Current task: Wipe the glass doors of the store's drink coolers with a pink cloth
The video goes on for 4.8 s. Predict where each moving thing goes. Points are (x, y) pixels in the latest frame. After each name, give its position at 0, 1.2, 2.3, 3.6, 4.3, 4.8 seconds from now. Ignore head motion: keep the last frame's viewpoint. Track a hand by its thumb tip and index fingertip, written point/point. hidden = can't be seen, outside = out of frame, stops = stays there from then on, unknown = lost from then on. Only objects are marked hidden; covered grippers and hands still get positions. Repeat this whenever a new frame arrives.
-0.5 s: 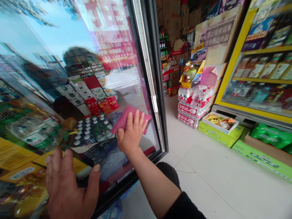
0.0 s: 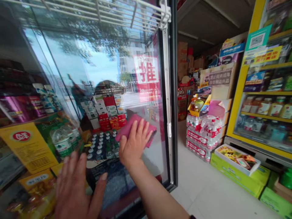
pink cloth: (136, 131) (63, 109) (98, 71) outside outside (35, 124)
left hand: (104, 175)/(84, 154) (59, 147)/(14, 119) (35, 133)/outside unknown
right hand: (123, 135)/(134, 121) (52, 134)/(27, 114) (88, 91)/(70, 60) outside unknown

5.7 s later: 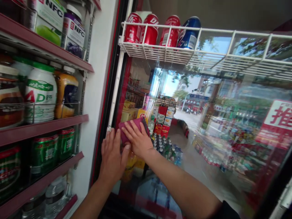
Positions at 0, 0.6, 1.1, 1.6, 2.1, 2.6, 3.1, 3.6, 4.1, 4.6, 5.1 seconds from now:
pink cloth: (134, 131) (173, 141) (135, 137) (185, 152) (240, 168) (161, 136) (186, 130) (231, 136) (257, 154) (251, 162) (242, 173)
left hand: (126, 146)/(119, 130) (144, 155)/(140, 137) (142, 156)/(134, 137) (180, 165)/(174, 144) (200, 173)/(198, 151) (178, 163)/(172, 141) (190, 162)/(185, 140) (215, 170)/(210, 146) (225, 177)/(218, 152) (221, 180)/(213, 155) (208, 189)/(201, 162)
right hand: (125, 142)/(121, 128) (158, 148)/(162, 134) (131, 153)/(125, 139) (177, 163)/(176, 148) (219, 169)/(227, 155) (160, 148)/(152, 137) (185, 141)/(176, 128) (219, 145)/(220, 128) (237, 154)/(247, 140) (232, 162)/(252, 153) (227, 173)/(243, 166)

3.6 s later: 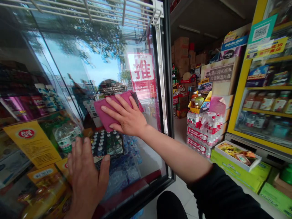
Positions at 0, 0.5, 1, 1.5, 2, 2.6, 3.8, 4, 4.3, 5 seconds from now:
pink cloth: (119, 109) (147, 112) (148, 120) (146, 132) (121, 202) outside outside outside outside outside
left hand: (107, 156)/(86, 138) (120, 154)/(104, 137) (117, 159)/(100, 143) (101, 183)/(77, 166) outside/(76, 215) outside outside unknown
right hand: (110, 125)/(103, 108) (135, 121)/(137, 105) (137, 128)/(146, 113) (137, 140)/(145, 127) (132, 181)/(124, 178) outside unknown

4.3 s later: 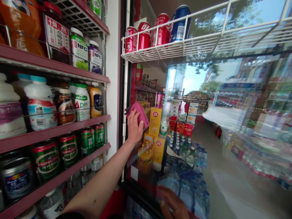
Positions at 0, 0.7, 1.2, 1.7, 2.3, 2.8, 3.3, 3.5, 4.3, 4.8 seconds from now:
pink cloth: (138, 116) (139, 115) (134, 108) (150, 115) (169, 104) (138, 93) (193, 94) (221, 98) (138, 96) (158, 89)
left hand: (144, 120)/(140, 111) (148, 120)/(142, 108) (143, 113)/(135, 101) (158, 122)/(156, 107) (176, 115)/(176, 99) (148, 95)/(138, 83) (206, 105)/(204, 84) (224, 111)/(237, 92) (147, 100)/(140, 87) (169, 97)/(160, 81)
right hand: (163, 196)/(158, 188) (164, 132)/(159, 121) (165, 134)/(163, 121) (171, 130)/(167, 116) (178, 129)/(176, 116) (184, 128)/(183, 113) (208, 131)/(215, 112) (218, 133)/(227, 114) (183, 131)/(187, 115) (204, 130)/(208, 115)

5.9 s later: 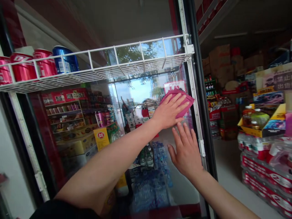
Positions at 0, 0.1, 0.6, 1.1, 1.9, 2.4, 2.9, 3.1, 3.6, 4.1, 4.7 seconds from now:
pink cloth: (177, 103) (173, 105) (114, 127) (58, 148) (145, 142) (96, 153) (54, 161) (63, 156) (105, 141) (142, 128) (182, 134)
left hand: (183, 119)/(189, 103) (180, 121)/(184, 103) (128, 135)/(122, 119) (70, 142)/(49, 141) (154, 153)/(151, 136) (109, 161)/(103, 145) (70, 160)/(51, 153) (78, 156)/(58, 150) (119, 143)/(104, 132) (157, 135)/(147, 120) (189, 144)/(194, 130)
right hand: (169, 143)/(171, 128) (168, 143)/(171, 128) (147, 152)/(149, 136) (141, 157)/(143, 141) (145, 162)/(147, 143) (125, 167)/(127, 150) (118, 166)/(120, 151) (127, 160)/(128, 146) (146, 159)/(149, 142) (166, 159)/(169, 141) (187, 157)/(193, 139)

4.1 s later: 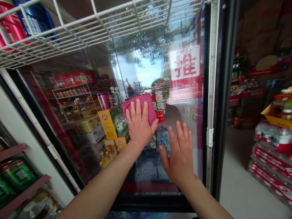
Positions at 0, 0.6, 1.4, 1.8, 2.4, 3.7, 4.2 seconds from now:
pink cloth: (139, 111) (186, 119) (186, 63) (187, 103) (166, 93) (47, 110) (88, 95)
left hand: (156, 120)/(145, 102) (193, 132)/(201, 115) (204, 73)/(204, 47) (201, 116)/(205, 98) (180, 107)/(179, 84) (55, 106)/(38, 101) (105, 99)/(91, 83)
right hand: (162, 145)/(168, 127) (187, 146)/(198, 127) (195, 149)/(208, 129) (189, 155)/(200, 134) (174, 152)/(181, 132) (114, 150)/(113, 133) (123, 150)/(124, 133)

